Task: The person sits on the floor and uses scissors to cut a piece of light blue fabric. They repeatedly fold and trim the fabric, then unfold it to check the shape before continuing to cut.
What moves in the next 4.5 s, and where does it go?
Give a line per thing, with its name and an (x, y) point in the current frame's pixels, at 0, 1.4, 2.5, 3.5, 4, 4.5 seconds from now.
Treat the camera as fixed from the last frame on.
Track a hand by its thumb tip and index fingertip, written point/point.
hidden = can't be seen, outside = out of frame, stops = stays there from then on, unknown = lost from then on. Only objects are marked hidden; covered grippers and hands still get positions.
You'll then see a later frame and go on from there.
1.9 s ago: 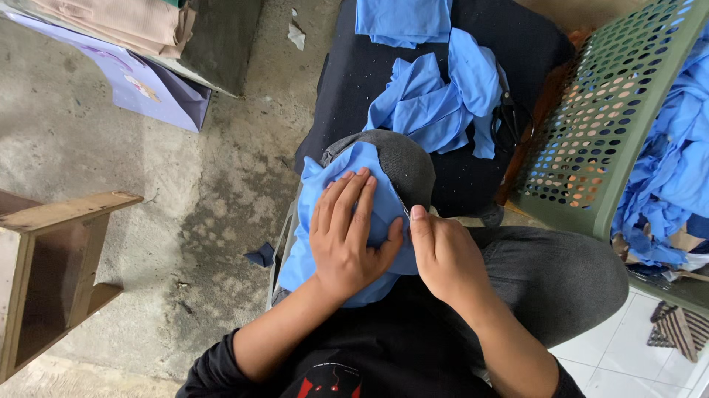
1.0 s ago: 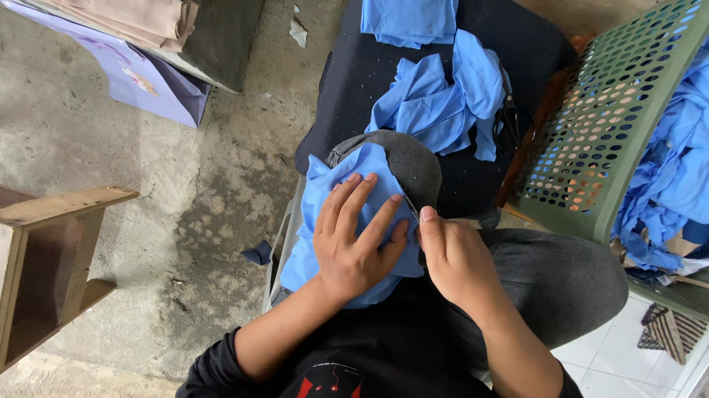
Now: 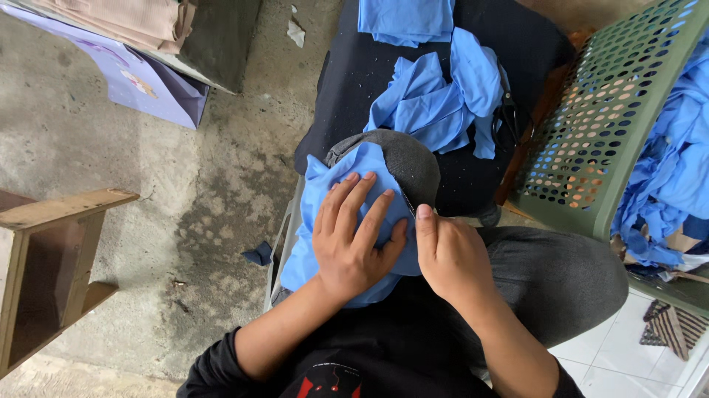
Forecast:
small thread snips: (412, 208) (415, 208) (412, 207) (411, 205) (412, 203) (447, 187)
left hand: (402, 215)/(393, 191) (398, 216)/(410, 207) (403, 217)/(400, 195) (402, 216)/(403, 197) (404, 217)/(406, 201) (403, 220)/(391, 190)
right hand: (421, 211)/(423, 246) (433, 209)/(437, 259) (424, 209)/(427, 256) (415, 208)/(429, 250) (418, 202)/(434, 253) (470, 183)/(448, 238)

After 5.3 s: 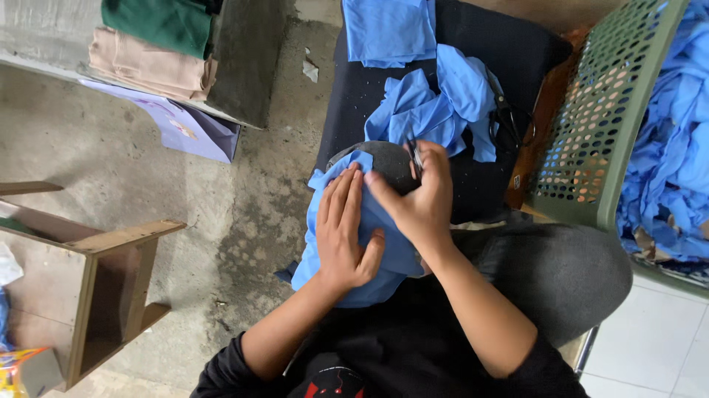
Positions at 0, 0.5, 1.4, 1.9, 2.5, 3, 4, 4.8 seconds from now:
light blue fabric piece: (357, 232) (369, 239) (352, 235) (356, 236) (349, 235) (339, 221) (349, 226) (347, 236)
small thread snips: (414, 158) (423, 161) (433, 240) (439, 246) (426, 271) (421, 255) hidden (432, 254)
left hand: (378, 229)/(361, 171) (376, 228)/(374, 184) (349, 146)/(340, 150) (329, 133)/(314, 109) (368, 263)/(321, 203) (390, 280)/(395, 248) (395, 301)/(401, 278) (348, 147)/(332, 130)
right hand: (371, 174)/(402, 161) (392, 151)/(403, 153) (393, 228)/(424, 246) (396, 241)/(436, 259) (387, 272)/(420, 281) (422, 259)/(421, 287) (354, 160)/(395, 150) (390, 257)/(426, 269)

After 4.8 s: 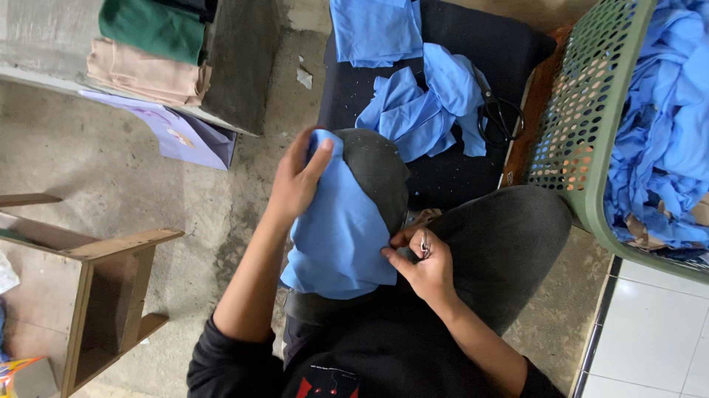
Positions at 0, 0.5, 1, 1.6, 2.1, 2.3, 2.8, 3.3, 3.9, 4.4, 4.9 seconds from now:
light blue fabric piece: (338, 227) (339, 217) (346, 214) (333, 203) (329, 194) (333, 199) (374, 198) (352, 196) (340, 189) (376, 175) (194, 273)
small thread snips: (424, 244) (419, 246) (425, 245) (420, 226) (414, 237) (405, 233) (573, 198) (428, 272) (454, 270) (606, 236) (495, 250)
left hand: (335, 137)/(321, 124) (288, 97)/(291, 104) (346, 155)/(320, 117) (355, 238)/(325, 191) (364, 274)/(368, 216) (330, 294)/(336, 219) (340, 287)/(336, 274) (323, 250)/(308, 241) (250, 175)/(265, 188) (264, 178)/(231, 117) outside/(58, 322)
right hand: (383, 249)/(419, 260) (377, 242)/(412, 260) (375, 242)/(409, 262) (369, 225)/(405, 247) (374, 262)/(403, 259) (360, 249)/(397, 254) (505, 188)/(521, 203) (380, 276)/(420, 277) (414, 243)/(438, 270) (524, 201)/(543, 233) (425, 266)/(455, 276)

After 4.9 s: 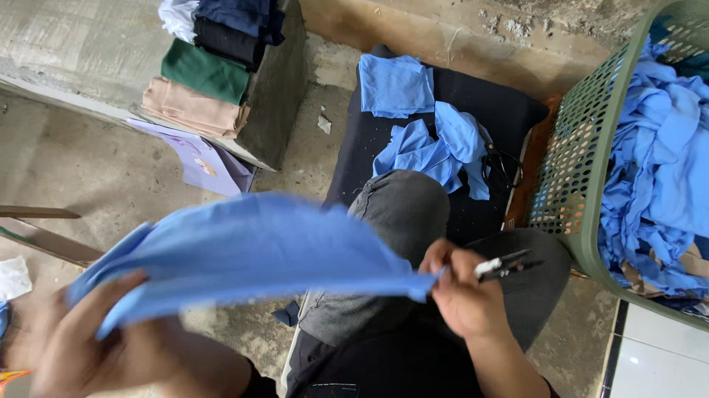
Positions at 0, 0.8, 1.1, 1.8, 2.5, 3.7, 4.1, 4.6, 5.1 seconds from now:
light blue fabric piece: (255, 252) (355, 219) (350, 201) (366, 214) (370, 208) (377, 231) (369, 253) (364, 261) (365, 259)
small thread snips: (504, 265) (448, 267) (441, 257) (477, 261) (493, 157) (455, 243) (424, 290) (429, 282) (432, 286)
left hand: (116, 252)/(150, 276) (349, 92)/(306, 117) (349, 64)/(309, 96) (378, 289)/(374, 262) (345, 279)/(347, 262) (425, 281)/(411, 277) (376, 176)/(372, 177) (382, 214)/(356, 191) (390, 208)/(398, 199)
right hand: (442, 277)/(468, 290) (409, 277)/(431, 291) (400, 266)/(421, 283) (425, 261)/(452, 279) (442, 164)/(462, 181) (426, 244)/(446, 263) (392, 271)/(420, 295) (395, 273)/(425, 292) (402, 266)/(427, 289)

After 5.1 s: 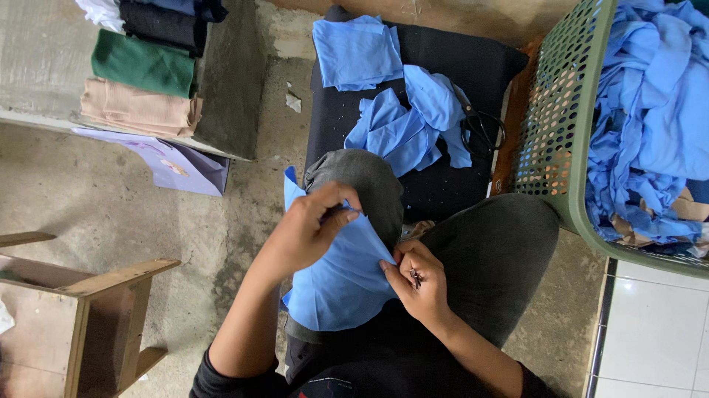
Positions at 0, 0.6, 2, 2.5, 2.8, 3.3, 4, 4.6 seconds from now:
light blue fabric piece: (338, 265) (341, 268) (342, 252) (333, 249) stops
small thread snips: (415, 279) (413, 270) (386, 230) (388, 236) (386, 236) (381, 234) stops
left hand: (356, 209)/(363, 199) (346, 205)/(327, 189) (367, 252)/(335, 206) (372, 228)/(343, 185) (371, 229)/(339, 183) (365, 227)/(336, 182) (364, 223)/(337, 182) (364, 220)/(335, 182)
right hand: (382, 262)/(411, 282) (379, 268)/(413, 281) (402, 230)/(410, 266) (401, 237)/(406, 275) (398, 236)/(402, 271) (396, 234)/(397, 272) (385, 238)/(390, 260) (384, 239)/(385, 254)

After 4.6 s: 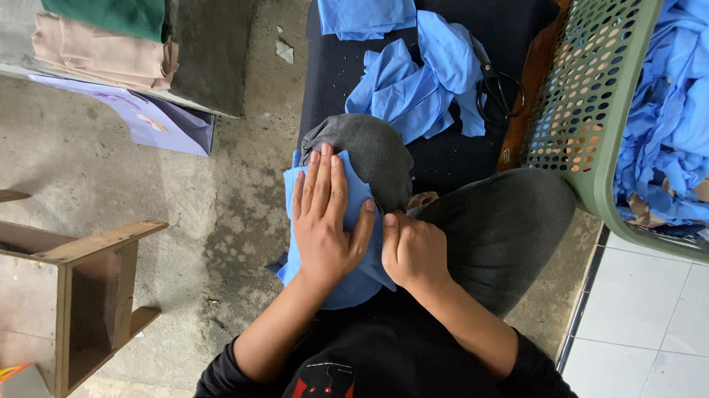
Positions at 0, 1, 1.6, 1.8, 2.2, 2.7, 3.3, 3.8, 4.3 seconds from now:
right hand: (390, 219)/(389, 233) (389, 219)/(392, 238) (394, 219)/(393, 247) (390, 217)/(392, 244) (389, 214)/(388, 238) (397, 216)/(398, 252) (388, 214)/(389, 241) stops

